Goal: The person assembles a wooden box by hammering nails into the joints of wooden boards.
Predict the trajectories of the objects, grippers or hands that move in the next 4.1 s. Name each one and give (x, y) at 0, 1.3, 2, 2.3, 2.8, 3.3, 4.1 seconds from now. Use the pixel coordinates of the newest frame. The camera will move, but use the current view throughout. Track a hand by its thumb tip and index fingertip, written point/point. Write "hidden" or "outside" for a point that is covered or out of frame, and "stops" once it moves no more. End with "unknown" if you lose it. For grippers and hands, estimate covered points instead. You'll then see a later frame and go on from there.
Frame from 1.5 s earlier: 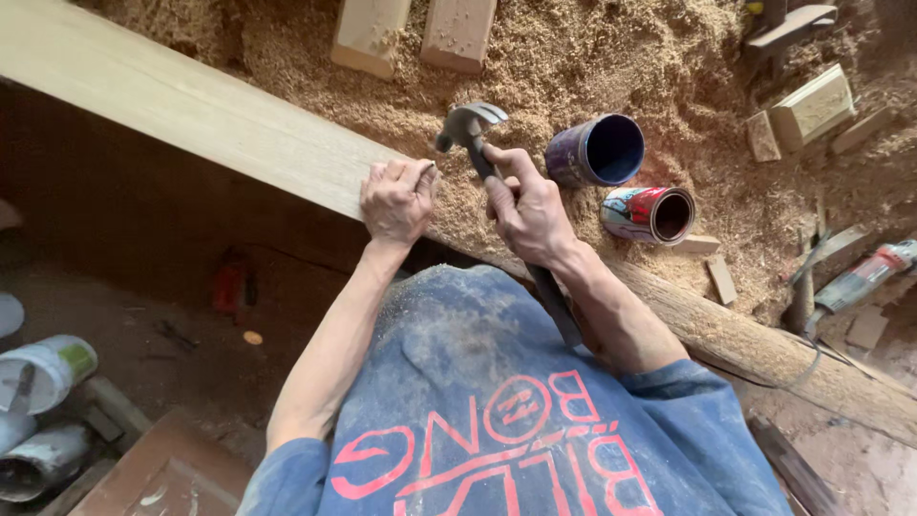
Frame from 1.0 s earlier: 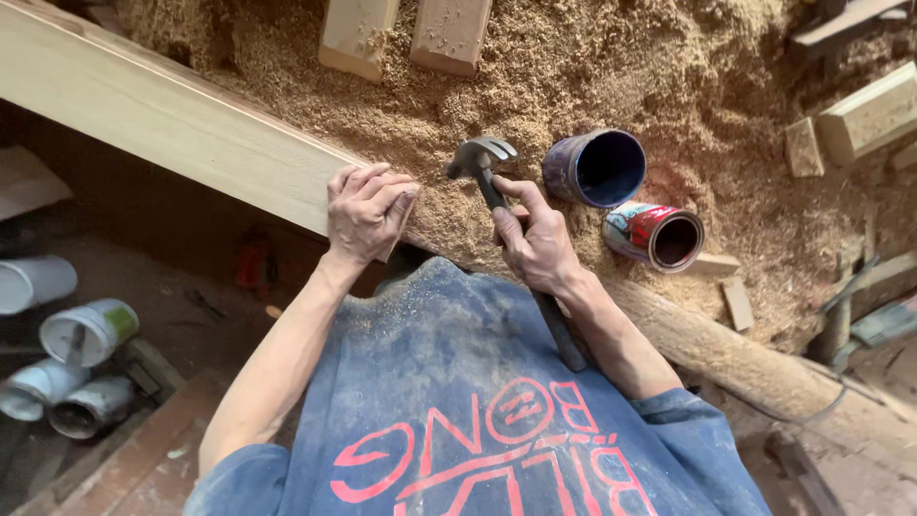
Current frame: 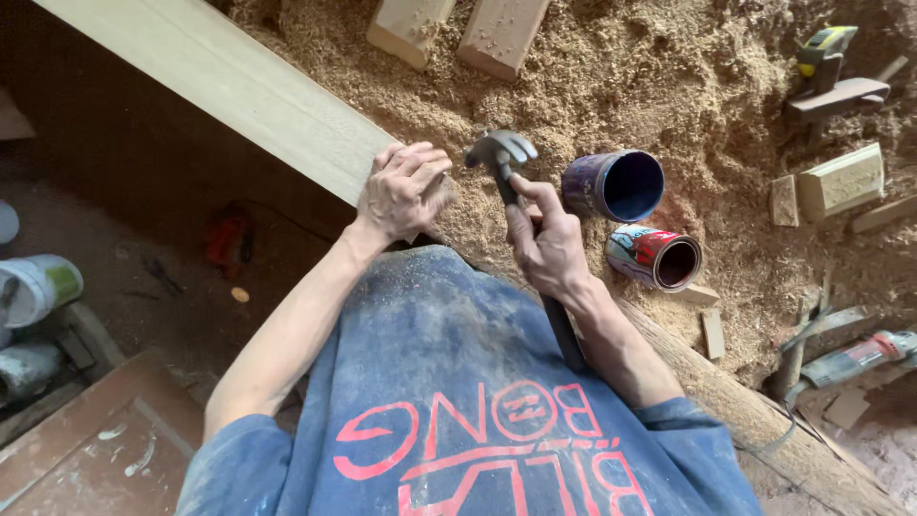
claw hammer: (526, 229) (538, 220) (597, 197) (541, 227) (601, 221) (493, 229) (496, 216)
long wooden box frame: (229, 89) (283, 107) (267, 97) (255, 94) (263, 84) (245, 70) (234, 47)
left hand: (458, 199)/(445, 165) (448, 222)/(431, 172) (444, 221)/(426, 171) (445, 222)/(430, 166) (446, 213)/(435, 151) (445, 205)/(434, 142) (441, 183)/(435, 135)
right hand: (511, 211)/(516, 181) (542, 203)/(543, 185) (556, 219)/(558, 191) (526, 222)/(533, 204) (508, 234)/(512, 217) (474, 218)/(471, 198) (487, 214)/(491, 184)

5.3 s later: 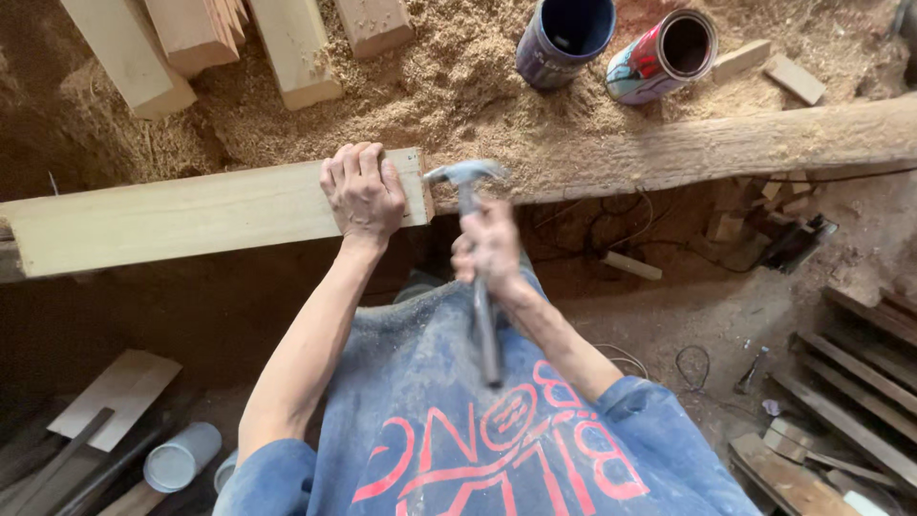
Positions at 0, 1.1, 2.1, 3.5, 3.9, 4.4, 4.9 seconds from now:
claw hammer: (474, 251) (537, 162) stops
long wooden box frame: (215, 212) (272, 222) stops
red and light blue can: (662, 57) (662, 57) (680, 102) (674, 86) (668, 105) (628, 111) (628, 111)
metal nail: hidden hidden hidden hidden hidden (691, 92) (511, 224)
left hand: (389, 167)/(378, 150) (387, 217)/(379, 213) (453, 279)/(446, 275) (453, 240)/(448, 234) (453, 242)/(449, 237) (478, 233)/(473, 225) (508, 234)/(506, 226)
right hand: (476, 219)/(479, 203) (668, 65)/(661, 76) (685, 137)/(692, 130) (652, 108)/(653, 109) (662, 124)/(660, 122) (709, 90)/(696, 98) (512, 223)/(521, 224)

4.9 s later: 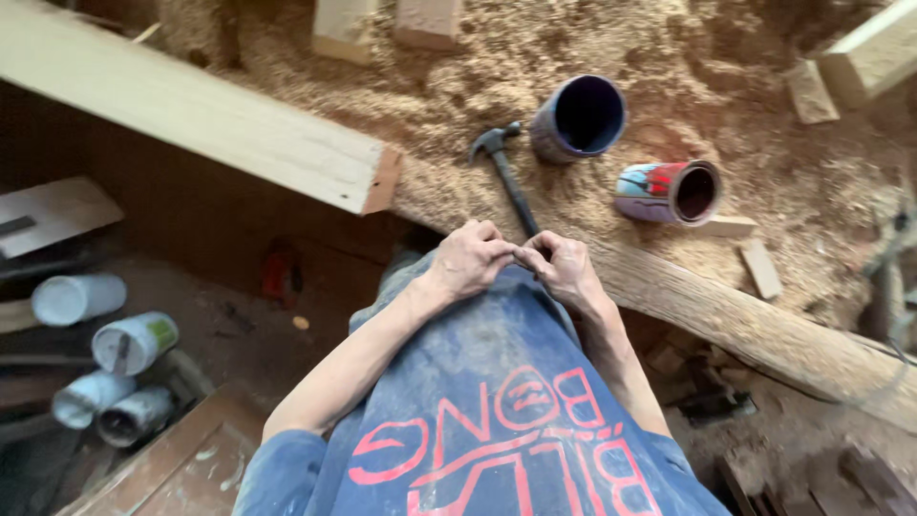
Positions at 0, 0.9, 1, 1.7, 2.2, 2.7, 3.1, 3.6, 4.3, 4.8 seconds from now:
claw hammer: (509, 179) (477, 229) (465, 264) (426, 330) (468, 319) (478, 311) (506, 324) (462, 320) (496, 327) (536, 340)
long wooden box frame: (186, 112) (198, 108) (205, 126) (232, 132) (238, 135) (228, 132) (215, 128) (234, 127) (208, 129) (208, 130)
metal nail: (516, 252) (408, 195) (415, 202) (433, 222) stops
left hand: (510, 259)/(511, 252) (393, 203)/(397, 196) (397, 206)/(398, 199) (405, 212)/(398, 205) (409, 220)/(401, 212) (407, 225)/(403, 218) (401, 226)/(392, 217) (393, 231)/(429, 183) (339, 208)/(401, 160) (337, 210)/(402, 164)
right hand: (517, 252)/(525, 257) (472, 227)/(485, 218) (463, 262)/(461, 248) (419, 306)/(432, 286) (463, 303)/(479, 284) (470, 298)/(487, 282) (500, 317)/(510, 309) (460, 306)/(473, 293) (503, 316)/(510, 310) (538, 335)/(549, 329)

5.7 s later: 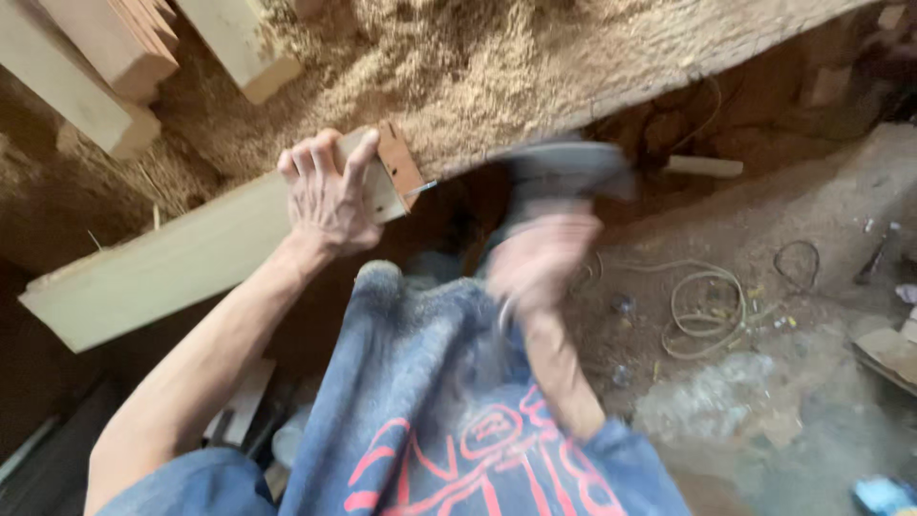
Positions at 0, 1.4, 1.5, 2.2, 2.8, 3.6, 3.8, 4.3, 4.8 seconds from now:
claw hammer: (545, 222) (557, 252) (630, 231) (603, 228) (589, 227) (496, 253) (581, 221) (576, 225) (561, 221)
long wooden box frame: (218, 247) (219, 246) (216, 255) (216, 246) (222, 252) (212, 240) (215, 244) (209, 240) (202, 236)
left hand: (362, 231)/(374, 150) (370, 217)/(375, 133) (374, 218)/(375, 132) (370, 208)/(379, 128) (374, 210)/(383, 137) (388, 185)/(386, 152) (388, 187)/(384, 154) (369, 188)/(368, 149) (369, 188)/(370, 155)
right hand: (584, 218)/(596, 202) (569, 221)/(571, 218) (651, 199)/(639, 200) (626, 198)/(619, 182) (598, 199)/(601, 187) (502, 221)/(501, 199) (600, 191)/(593, 172) (596, 191)/(590, 166) (569, 185)/(569, 168)

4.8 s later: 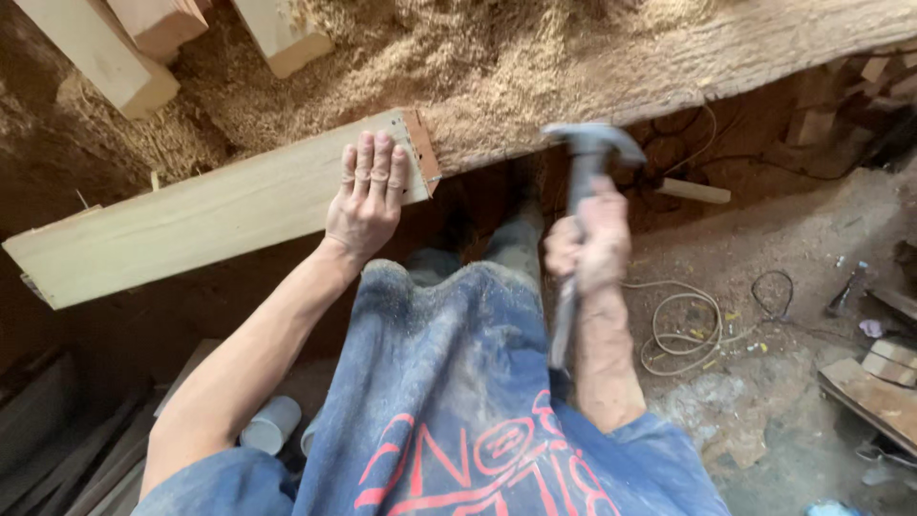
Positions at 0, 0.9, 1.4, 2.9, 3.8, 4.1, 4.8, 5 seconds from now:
claw hammer: (579, 229) (509, 241) (531, 256) (616, 215) (505, 260) (549, 232) hidden hidden
long wooden box frame: (218, 212) (225, 201) (241, 223) (233, 213) (227, 221) (207, 212) outside outside
left hand: (389, 181)/(396, 148) (400, 182)/(404, 149) (404, 184)/(409, 151) (355, 205)/(374, 132) (362, 200)/(381, 117) (356, 184)/(354, 89) outside outside
right hand: (591, 195)/(590, 179) (517, 229)/(516, 208) (530, 225)/(531, 202) (630, 193)/(629, 186) (497, 232)/(499, 204) (542, 205)/(554, 170) unknown

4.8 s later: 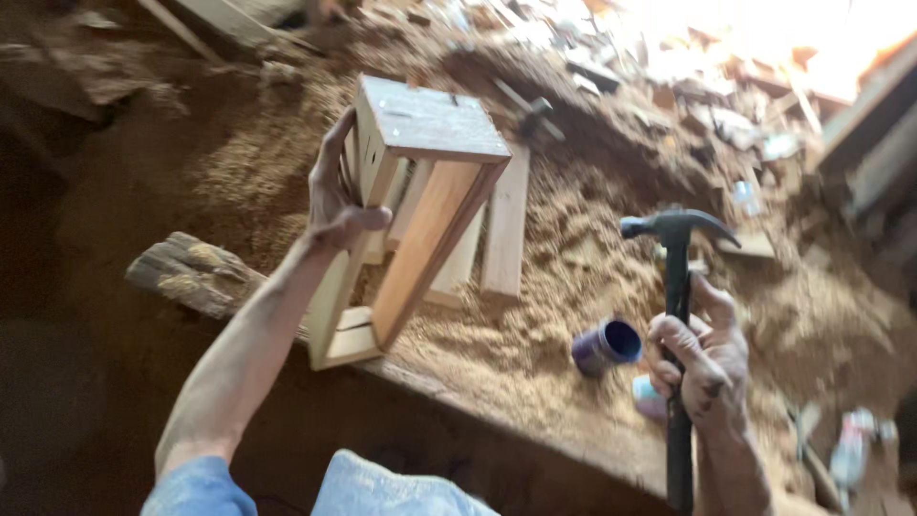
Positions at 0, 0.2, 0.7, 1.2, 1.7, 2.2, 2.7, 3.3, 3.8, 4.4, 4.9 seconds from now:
claw hammer: (678, 337) (622, 251) (604, 51) (615, 107) (572, 90) (580, 97) (576, 57) (564, 190) (553, 94) (525, 355) (506, 398)
long wooden box frame: (401, 229) (363, 224) (371, 226) (381, 216) (384, 217) (383, 220) (390, 222) (384, 216) (390, 217) (285, 186) (244, 165)
left hand: (387, 208)/(349, 107) (346, 213)/(274, 121) (372, 225)/(304, 126) (380, 227)/(320, 123) (387, 233)/(332, 134) (388, 233)/(335, 136) (399, 236)/(353, 141) (397, 237)/(352, 145) (397, 239)/(356, 147) (231, 173)/(167, 67) (175, 119)/(101, 29)
right hand: (667, 320)/(690, 272) (612, 245)/(624, 181) outside/(578, 23) (597, 30)/(605, 4) (557, 69)/(564, 30) (551, 52)/(544, 60) (573, 4)/(553, 54) (500, 141)/(494, 104) (532, 102)/(533, 63) (510, 347)/(509, 320) (493, 393)/(499, 373)

